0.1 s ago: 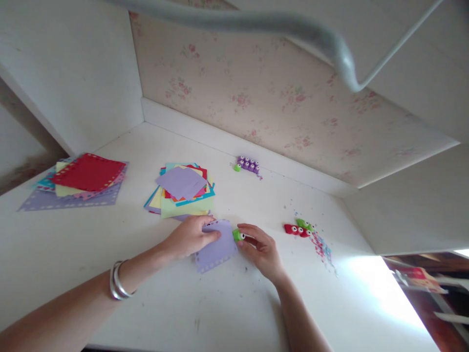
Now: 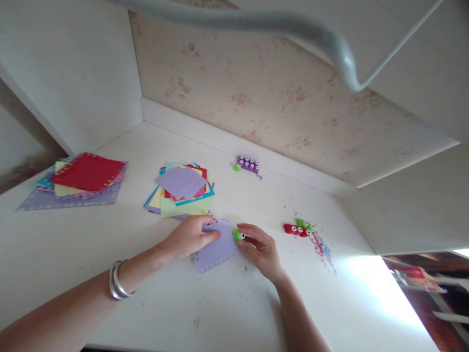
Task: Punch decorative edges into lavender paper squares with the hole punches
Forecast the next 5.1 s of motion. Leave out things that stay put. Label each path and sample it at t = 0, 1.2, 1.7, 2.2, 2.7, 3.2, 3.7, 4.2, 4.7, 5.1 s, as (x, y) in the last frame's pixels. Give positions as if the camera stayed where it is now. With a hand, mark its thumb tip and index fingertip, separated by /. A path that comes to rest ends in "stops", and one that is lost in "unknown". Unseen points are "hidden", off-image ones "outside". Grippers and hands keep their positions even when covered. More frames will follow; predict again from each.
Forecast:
lavender paper square with punched edges: (215, 245) (214, 247) (215, 246) (218, 243) (216, 241) (217, 241) (217, 241) stops
green hole punch: (238, 236) (237, 238) (233, 243) (231, 245) (231, 249) (232, 249) (233, 250) (234, 250) (236, 251) (245, 251)
left hand: (220, 232)/(218, 233) (220, 233)/(217, 235) (219, 235)/(225, 225) (223, 254)/(226, 239) (222, 251)/(228, 239) (223, 251)/(228, 239) (221, 252)/(227, 243) (239, 253)/(242, 251) (234, 260)/(240, 241) (230, 258)/(235, 247)
right hand: (240, 243)/(237, 233) (239, 245)/(235, 236) (234, 249)/(230, 238) (235, 242)/(230, 242) (234, 246)/(233, 249) (232, 246)/(233, 246) (232, 246)/(238, 249) (236, 247)/(236, 248) (235, 247)/(237, 249) (250, 244)/(244, 246)

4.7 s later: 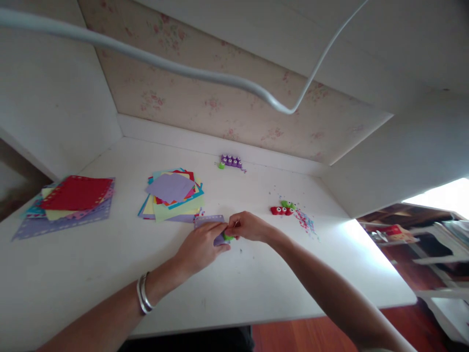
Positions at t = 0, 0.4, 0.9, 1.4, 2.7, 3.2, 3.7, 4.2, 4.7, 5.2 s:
lavender paper square with punched edges: (210, 229) (211, 229) (211, 227) (212, 228) (211, 230) (207, 232) (212, 240) stops
green hole punch: (229, 237) (236, 235) (239, 237) (261, 208) (280, 205) stops
green hole punch: (221, 165) (221, 165) (221, 165) (221, 165) (221, 166) (229, 190) (231, 219) (228, 221) stops
left hand: (229, 245)/(231, 228) (225, 244)/(228, 234) (223, 242)/(227, 238) (224, 243)/(227, 238) (217, 228)/(218, 218) (213, 230)/(211, 217) (217, 221)/(219, 223) stops
right hand: (228, 234)/(230, 236) (239, 228)/(236, 232) (244, 237)/(239, 236) (266, 209)/(263, 207) (224, 167)/(222, 162) (230, 189)/(229, 186) (233, 221)/(232, 214) (229, 226)/(227, 218) stops

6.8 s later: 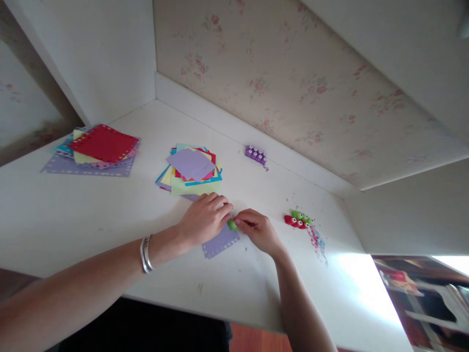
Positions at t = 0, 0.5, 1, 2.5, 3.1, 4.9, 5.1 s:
lavender paper square with punched edges: (220, 235) (222, 226) stops
green hole punch: (233, 225) (237, 230) (235, 231) (235, 232) (240, 236) (289, 212) (289, 212)
left hand: (230, 217)/(228, 216) (229, 235)/(234, 221) (228, 239)/(236, 227) (228, 240)/(234, 229) (228, 241)/(235, 228) (226, 221)/(230, 208) (224, 222)/(231, 207)
right hand: (237, 221)/(234, 224) (241, 225)/(237, 230) (241, 225)/(238, 231) (239, 231)/(238, 232) (246, 234)/(242, 235) (271, 169)/(269, 161) unknown

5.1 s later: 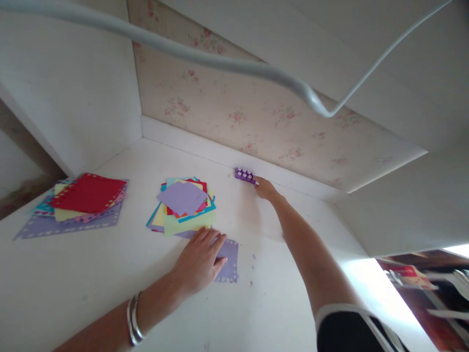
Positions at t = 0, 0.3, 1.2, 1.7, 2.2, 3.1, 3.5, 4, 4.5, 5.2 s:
lavender paper square with punched edges: (222, 260) (219, 273) (222, 266) (222, 267) (221, 269) (221, 263) (221, 263) (221, 262) (223, 261) (225, 260)
purple hole punch: (254, 187) (257, 197) (242, 245) (241, 246) (234, 255) (232, 258) (232, 257) (239, 259) (256, 258) (313, 227)
left hand: (224, 257)/(229, 239) (223, 253)/(225, 251) (227, 244)/(229, 240) (227, 244)/(229, 241) (226, 247)/(229, 240) (229, 272)/(230, 253) (229, 272)/(228, 254) (230, 274)/(231, 255) (230, 272)/(234, 256) (230, 269)/(233, 252)

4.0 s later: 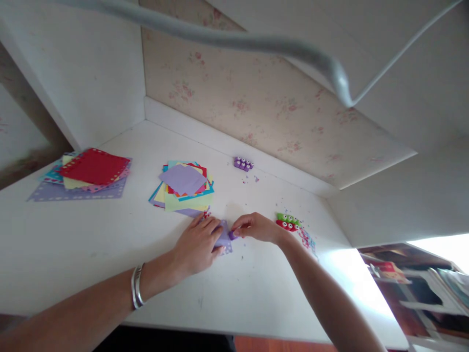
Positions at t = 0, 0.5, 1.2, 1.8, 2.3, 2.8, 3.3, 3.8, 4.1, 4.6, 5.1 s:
purple hole punch: (233, 234) (247, 234) (302, 215) (296, 215) stops
purple hole punch: (246, 168) (246, 168) (246, 168) (246, 168) (248, 168) (247, 189) (233, 225) (233, 226) (231, 227) (231, 228) (228, 229)
left hand: (224, 247)/(226, 231) (225, 245)/(229, 232) (224, 243)/(228, 230) (224, 240)/(227, 228) (217, 230)/(219, 216) (219, 226)/(218, 227) (224, 222)/(223, 228) stops
right hand: (236, 234)/(233, 233) (248, 232)/(245, 235) (306, 215)/(302, 213) (294, 197)/(289, 195) (245, 170)/(246, 165) (249, 189)/(246, 186) (238, 228)/(235, 220) (235, 229)/(233, 222) (234, 231)/(231, 223) (234, 233)/(231, 225) (231, 234)/(228, 226)

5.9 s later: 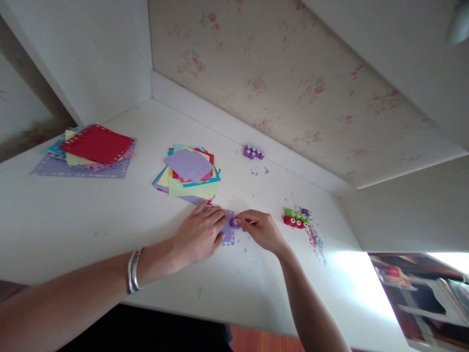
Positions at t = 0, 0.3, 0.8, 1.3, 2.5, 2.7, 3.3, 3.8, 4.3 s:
purple hole punch: (234, 222) (233, 224) (232, 223) (237, 224) (314, 205) (315, 208) (308, 207) (303, 206) (303, 206)
purple hole punch: (251, 155) (251, 155) (251, 155) (251, 155) (251, 155) (251, 155) (251, 155) (254, 161) (245, 205)
left hand: (226, 233)/(232, 221) (231, 238)/(234, 220) (230, 240)/(234, 220) (230, 240)/(235, 222) (229, 237)/(234, 223) (229, 237)/(234, 223) (225, 221)/(229, 209) (219, 223)/(222, 210) (227, 213)/(219, 223)
right hand: (238, 221)/(234, 221) (238, 221)/(235, 223) (235, 222)/(234, 222) (234, 222)/(239, 225) (308, 207)/(303, 205) (312, 206)/(305, 205) (282, 176)/(277, 173) (256, 162)/(252, 159) (252, 208)/(252, 203)

